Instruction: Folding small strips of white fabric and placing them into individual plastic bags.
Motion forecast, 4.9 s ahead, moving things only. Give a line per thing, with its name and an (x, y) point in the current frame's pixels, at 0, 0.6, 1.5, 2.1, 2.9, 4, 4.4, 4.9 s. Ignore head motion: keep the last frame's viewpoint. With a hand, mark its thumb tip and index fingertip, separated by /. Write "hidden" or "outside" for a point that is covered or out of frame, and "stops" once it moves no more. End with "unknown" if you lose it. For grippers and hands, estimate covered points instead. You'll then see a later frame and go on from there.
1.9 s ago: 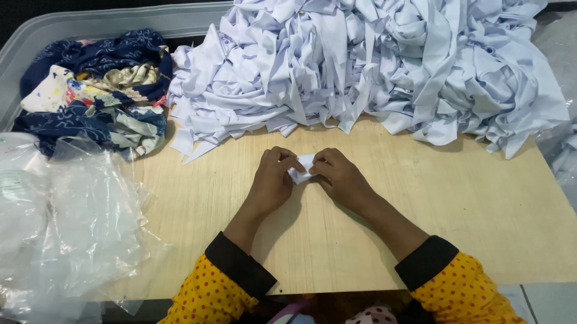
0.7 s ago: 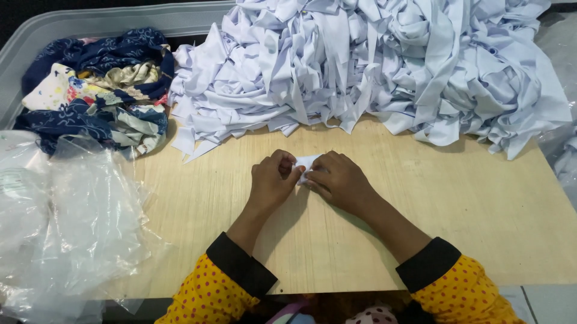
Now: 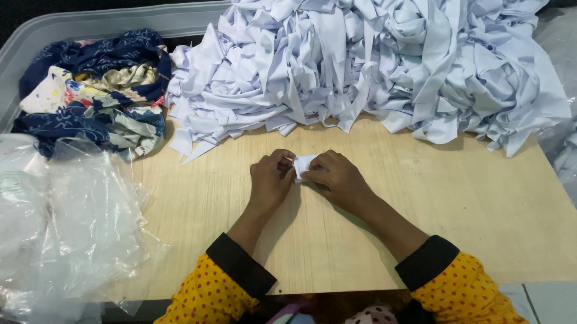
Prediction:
small folded white fabric bundle: (305, 167) (306, 165) (313, 163) (311, 163) (311, 160) (306, 151) stops
clear plastic bag: hidden hidden hidden hidden hidden hidden (65, 184) (21, 169)
left hand: (294, 171)/(293, 160) (297, 180)/(298, 170) (297, 167)/(294, 163) (298, 168)/(295, 163) (297, 159)/(293, 156) outside (56, 225)/(42, 224) (28, 213)/(18, 203)
right hand: (307, 181)/(306, 178) (305, 182)/(309, 179) (333, 162)/(333, 162) (328, 163)/(328, 154) (334, 150)/(334, 146) (43, 161)/(42, 157) (40, 178)/(42, 168) (48, 150)/(37, 149)

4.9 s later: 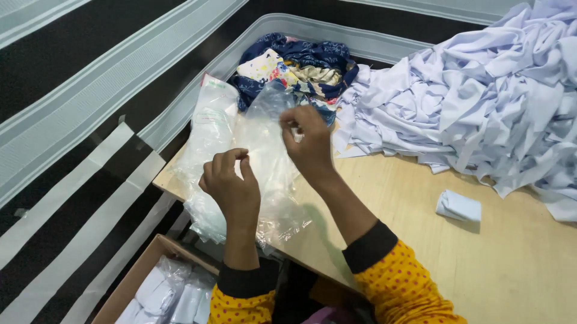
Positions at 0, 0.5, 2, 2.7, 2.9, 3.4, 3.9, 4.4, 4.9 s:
small folded white fabric bundle: (459, 207) (459, 207) (454, 205) (457, 216) (457, 217) (455, 217) (450, 220) (468, 211) (468, 209)
clear plastic bag: (269, 131) (504, 173) (497, 204) stops
left hand: (246, 161)/(246, 153) (418, 170)/(429, 166) (486, 212)/(476, 208) (494, 219)/(487, 213) (493, 220)/(485, 211) (491, 221)/(485, 213) (485, 220)/(479, 215) (480, 206)/(470, 199) (488, 212)/(474, 211)
right hand: (282, 122)/(281, 119) (493, 182)/(495, 172) (501, 218)/(516, 203) (505, 219)/(500, 218) (505, 219)/(501, 215) (505, 219)/(503, 218) (499, 220)/(495, 223) (511, 217)/(509, 206) (510, 218)/(509, 209)

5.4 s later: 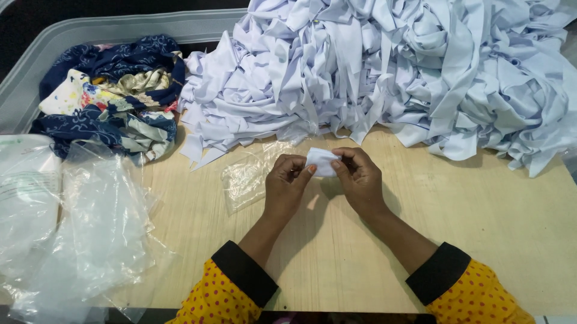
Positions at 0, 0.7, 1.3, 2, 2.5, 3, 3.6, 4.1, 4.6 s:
small folded white fabric bundle: (322, 162) (323, 161) (319, 163) (321, 163) (311, 166) (310, 168) (342, 147) (336, 164) (331, 174)
clear plastic bag: (256, 174) (256, 174) (256, 174) (256, 174) (256, 174) (256, 174) (267, 171) (269, 167) (265, 169)
left hand: (317, 168)/(312, 166) (318, 165)/(308, 166) (320, 172)/(308, 170) (316, 167)/(306, 152) (309, 164)/(306, 157) (309, 165)/(306, 160) (306, 160)/(305, 158) (316, 176)/(316, 158) (305, 172)/(299, 151)
right hand: (334, 162)/(332, 155) (336, 162)/(335, 154) (333, 165)/(332, 158) (335, 163)/(332, 157) (338, 157)/(333, 153) (323, 170)/(323, 174) (354, 143)/(356, 136) (343, 158)/(346, 151) (338, 169)/(340, 161)

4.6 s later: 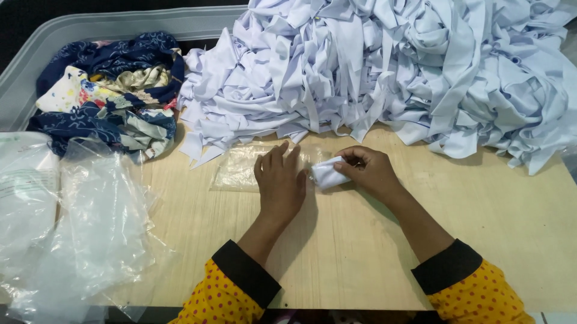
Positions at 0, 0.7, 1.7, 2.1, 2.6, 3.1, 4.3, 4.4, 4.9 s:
small folded white fabric bundle: (330, 173) (339, 166) (328, 160) (322, 160) (310, 159) (306, 158) (296, 153) (294, 151) (308, 151)
clear plastic bag: (264, 167) (288, 184) (290, 180) (287, 181) (282, 179) (279, 172) (281, 168) (282, 167) (289, 164)
left hand: (304, 171)/(298, 149) (340, 195)/(335, 162) (348, 206)/(334, 170) (346, 206)/(330, 169) (344, 206)/(327, 170) (339, 202)/(324, 165) (335, 199)/(319, 159) (332, 199)/(323, 159) (324, 187)/(322, 159)
right hand: (337, 167)/(339, 159) (349, 161)/(352, 152) (344, 164)/(345, 154) (342, 165)/(340, 159) (330, 172)/(330, 172) (330, 179)/(334, 181) (330, 181)/(326, 184) (325, 182)/(328, 186) (339, 174)/(342, 182)

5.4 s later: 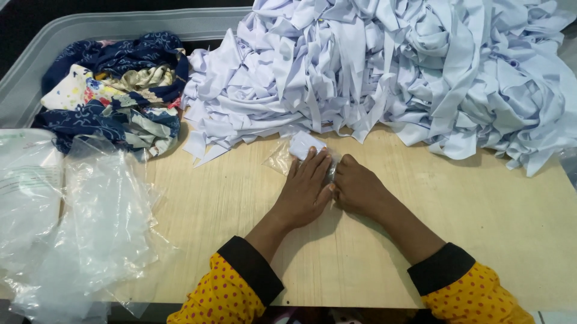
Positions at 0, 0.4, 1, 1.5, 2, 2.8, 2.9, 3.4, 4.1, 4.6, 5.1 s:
small folded white fabric bundle: (307, 147) (307, 146) (305, 144) (304, 143) (307, 145) (306, 145) (304, 146) (293, 146) stops
clear plastic bag: (295, 160) (298, 159) (303, 160) (306, 160) (312, 160) (317, 159) (324, 161) (331, 161) (333, 167) (340, 159) (340, 159)
left hand: (333, 185)/(330, 158) (335, 187)/(332, 158) (325, 178)/(320, 154) (328, 181)/(321, 153) (335, 183)/(324, 154) (336, 183)/(325, 154) (335, 181)/(323, 155) (331, 176)/(318, 159) (325, 175)/(315, 165) (338, 116)/(340, 102) outside
right hand: (334, 189)/(337, 186) (332, 189)/(336, 186) (328, 192)/(332, 188) (331, 189)/(331, 183) (338, 175)/(336, 177) (340, 180)/(339, 180) (341, 173)/(337, 178) (371, 163)/(362, 165) (365, 153)/(362, 152) (410, 66)/(410, 62) outside

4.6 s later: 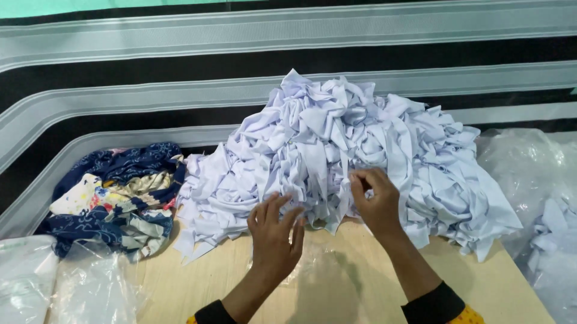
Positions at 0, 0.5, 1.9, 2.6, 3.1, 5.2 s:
long white fabric strip: hidden (324, 92) (331, 172) (289, 312) (277, 312) outside
left hand: (301, 221)/(302, 210) (318, 79)/(322, 75) (334, 111)/(334, 118) (249, 313)/(232, 293) (324, 321)/(326, 311) outside
right hand: (353, 180)/(353, 177) (330, 84)/(328, 79) (355, 127)/(344, 125) (344, 308)/(344, 285) (331, 315)/(334, 292) (541, 303)/(559, 284)

